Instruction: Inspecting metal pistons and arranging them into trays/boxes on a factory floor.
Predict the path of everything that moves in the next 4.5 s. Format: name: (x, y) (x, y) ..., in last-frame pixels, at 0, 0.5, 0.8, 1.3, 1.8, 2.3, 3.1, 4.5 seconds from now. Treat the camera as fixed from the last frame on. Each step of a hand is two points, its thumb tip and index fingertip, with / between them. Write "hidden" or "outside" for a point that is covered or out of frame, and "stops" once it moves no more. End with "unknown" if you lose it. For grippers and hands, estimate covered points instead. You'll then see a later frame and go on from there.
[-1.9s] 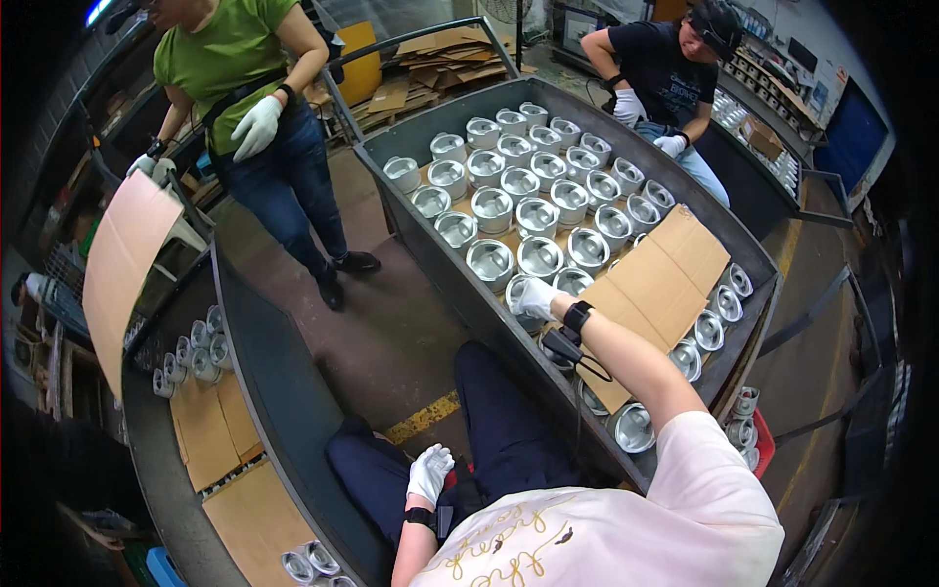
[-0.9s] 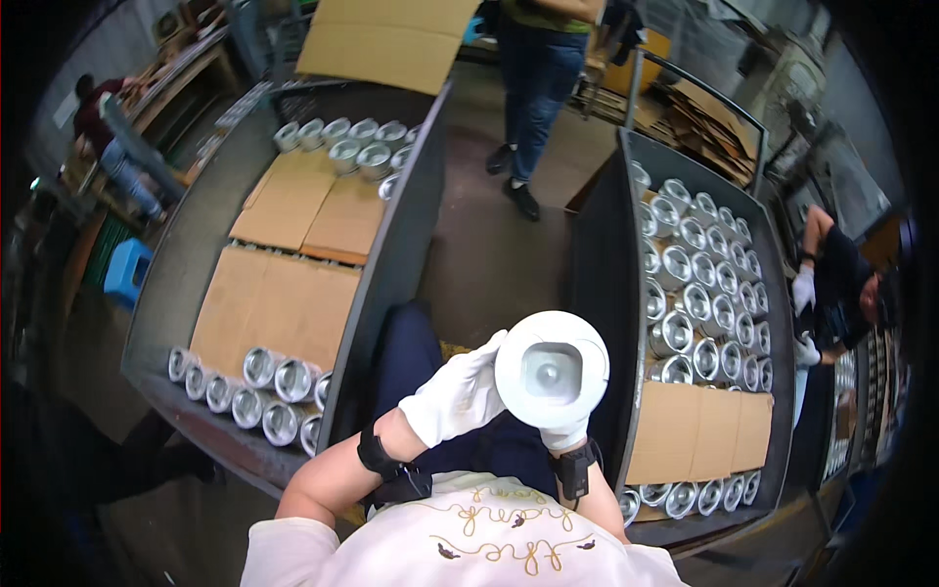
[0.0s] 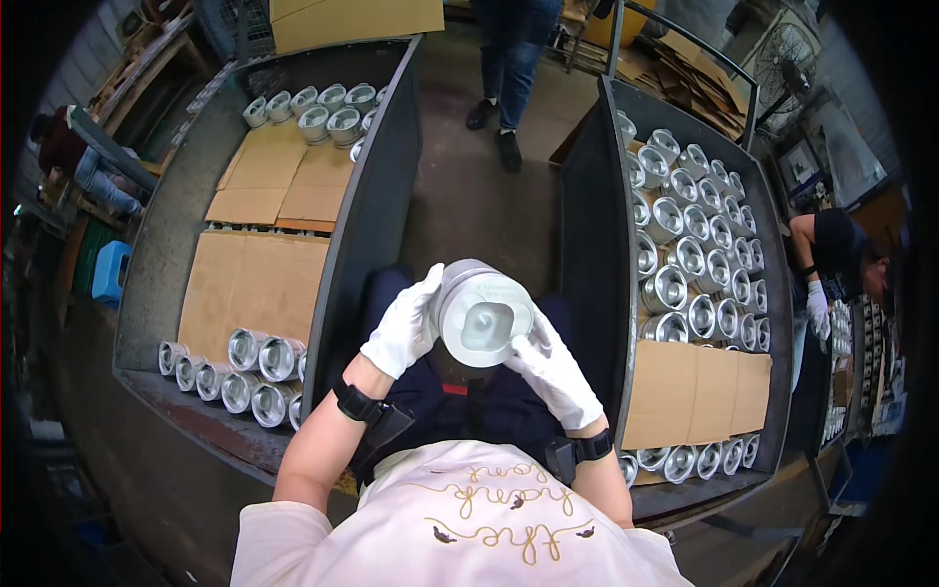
silver metal piston: (481, 313) (505, 318) (515, 317) (490, 326) (507, 307) (475, 316) (513, 306) (254, 387)
left hand: (434, 270)/(458, 270) (478, 282)/(468, 281) (485, 283)/(477, 286) (483, 286)/(479, 287) (458, 291)/(475, 282) (452, 287)/(489, 280) (518, 342)/(466, 274) (338, 351)/(354, 332)
right hand: (518, 343)/(517, 300) (514, 339)/(475, 324) (523, 334)/(489, 322) (507, 340)/(528, 287) (515, 330)/(518, 297) (490, 347)/(541, 287) (555, 302)/(513, 287) (485, 297)/(433, 292)

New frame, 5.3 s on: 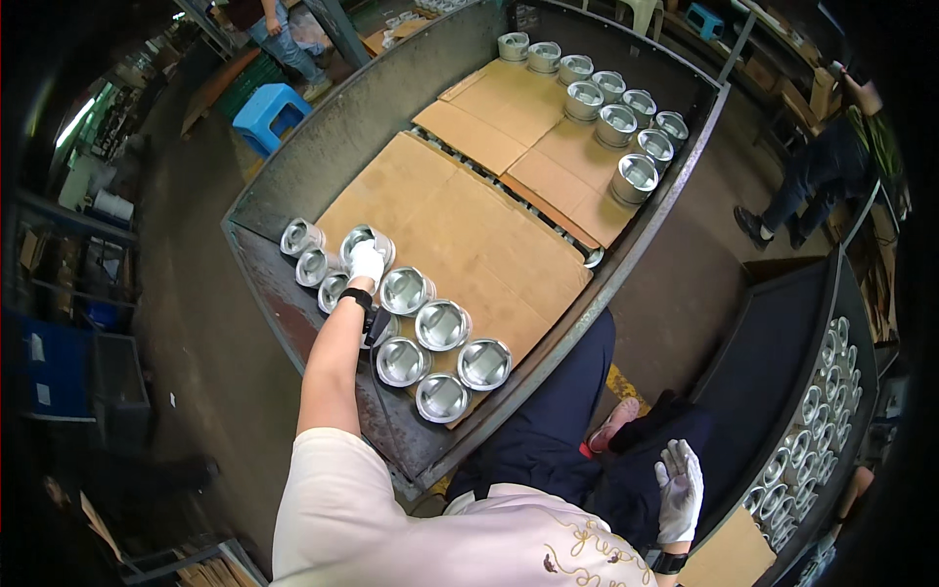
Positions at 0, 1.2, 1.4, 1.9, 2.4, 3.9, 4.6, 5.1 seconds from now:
left hand: (381, 248)/(376, 245) (663, 404)/(677, 378) (668, 450)/(694, 447) (616, 388)/(621, 401) (608, 395)/(620, 408) (616, 390)/(626, 399) stops
right hand: (696, 461)/(684, 441) (746, 508)/(756, 495) (754, 503)/(766, 491) (752, 419)/(768, 400) (712, 423)/(728, 395) (683, 447)/(690, 418) (695, 433)/(691, 410) (697, 434)/(691, 411)

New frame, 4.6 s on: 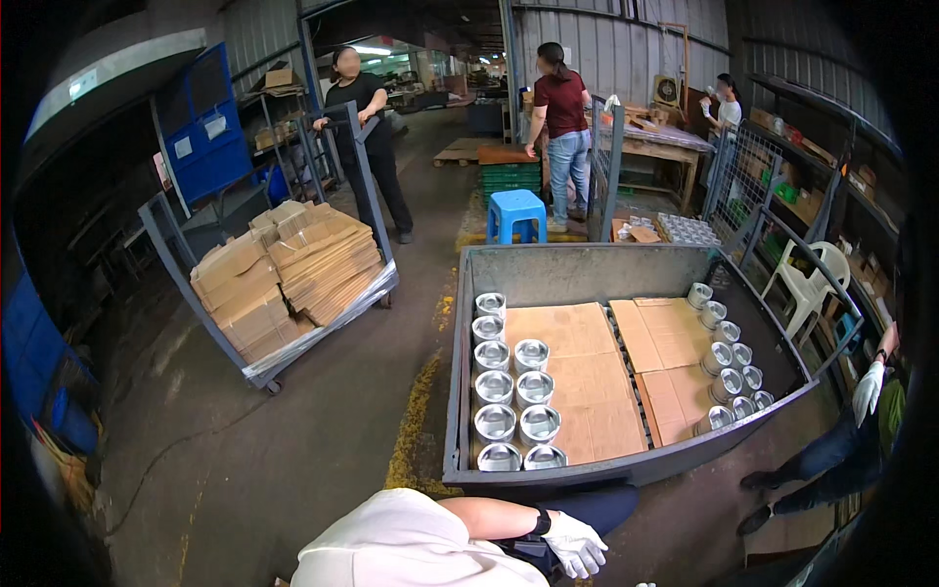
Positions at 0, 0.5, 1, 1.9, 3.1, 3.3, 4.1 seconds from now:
left hand: (606, 547)/(603, 566) (605, 547)/(602, 566) (605, 547)/(602, 566) (606, 548)/(601, 567) (591, 547)/(593, 564) (592, 532)/(594, 552) (600, 534)/(594, 553)
right hand: outside outside outside outside outside/(643, 580) outside/(688, 586) outside

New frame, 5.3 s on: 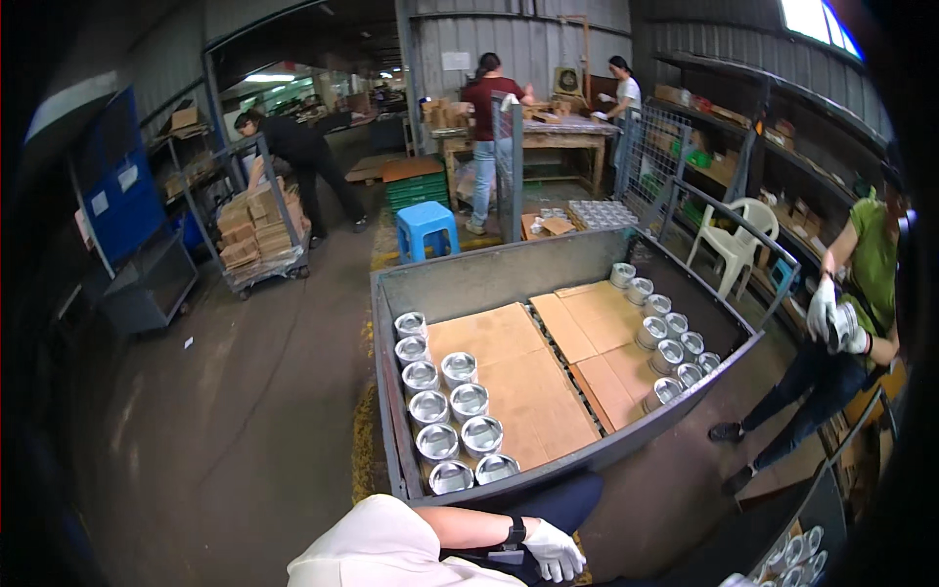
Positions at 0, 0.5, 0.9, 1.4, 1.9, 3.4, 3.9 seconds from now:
silver metal piston: hidden (631, 538) (619, 559) (592, 548) (588, 553) (631, 554) (622, 558)
left hand: (586, 557)/(580, 573) (621, 525)/(632, 539) (611, 554)/(624, 558) (592, 519)/(596, 537) (590, 530)/(596, 545) (623, 578)/(623, 565) (623, 520)/(631, 539)
right hand: (702, 566)/(712, 551) (637, 569)/(663, 546) (621, 571)/(642, 549) (615, 562)/(611, 557) (595, 582)/(611, 558) (668, 567)/(648, 542) (608, 571)/(667, 550)

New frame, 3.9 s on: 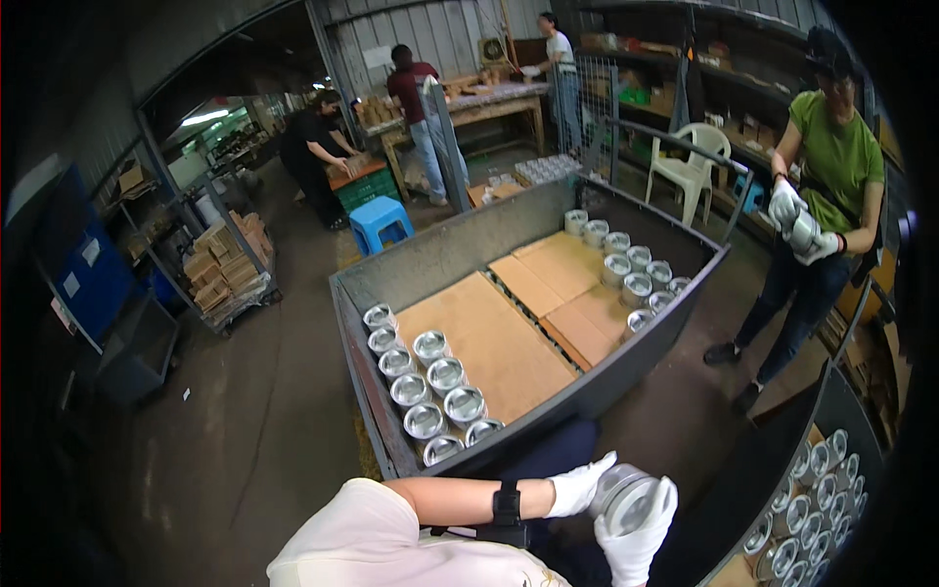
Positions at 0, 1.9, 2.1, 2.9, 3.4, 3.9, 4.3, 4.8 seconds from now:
silver metal piston: (627, 499) (595, 460) (597, 463) (636, 485) (658, 496) (659, 493) (650, 489) (643, 491)
left hand: (618, 461)/(633, 478) (588, 449)/(604, 450) (590, 444)/(605, 447) (650, 440)/(628, 464) (661, 465)/(663, 456) (640, 455)/(647, 454) (636, 452)/(640, 451) (633, 455)/(634, 449)
right hand: (613, 516)/(668, 482) (639, 503)/(646, 493) (639, 504)/(641, 495) (622, 513)/(657, 480) (650, 518)/(625, 491) (660, 509)/(664, 489) (634, 517)/(643, 489) (630, 518)/(631, 494)

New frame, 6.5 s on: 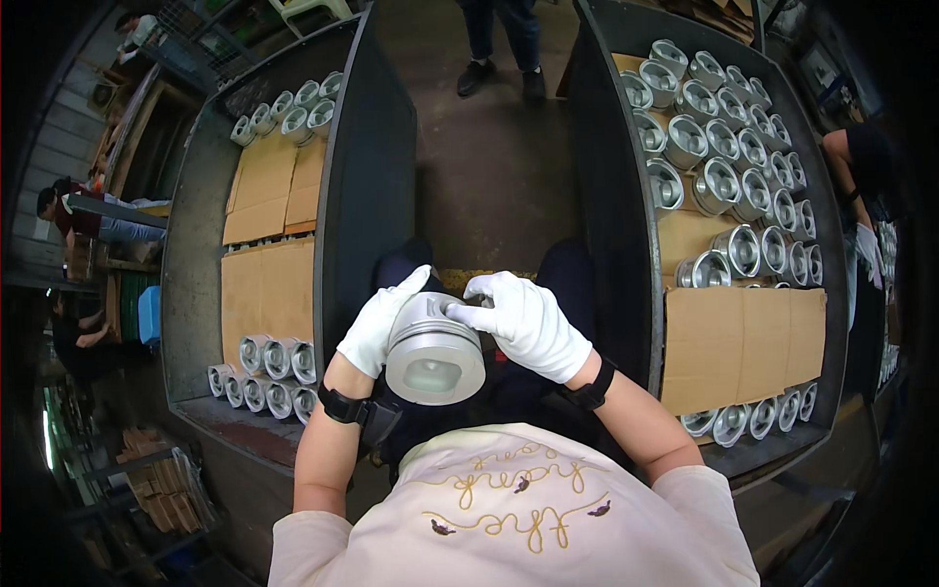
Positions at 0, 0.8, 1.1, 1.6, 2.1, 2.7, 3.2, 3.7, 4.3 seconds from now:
silver metal piston: (436, 349) (430, 351) (438, 351) (452, 337) (435, 326) (427, 324) stops
left hand: (417, 272)/(437, 300) (420, 286)/(431, 305) (433, 325)/(434, 280) (430, 274)/(451, 274) (432, 283)/(449, 305) (404, 265)/(425, 276) (442, 254)/(464, 258) (429, 269)/(449, 262) (418, 291)/(434, 272)
right hand: (484, 314)/(460, 307) (487, 324)/(465, 313) (485, 323)/(455, 312) (546, 266)/(544, 248) (731, 385)/(746, 368) (715, 367)/(724, 353) (883, 378)/(885, 364) (818, 341)/(824, 330) (788, 358)/(792, 343)

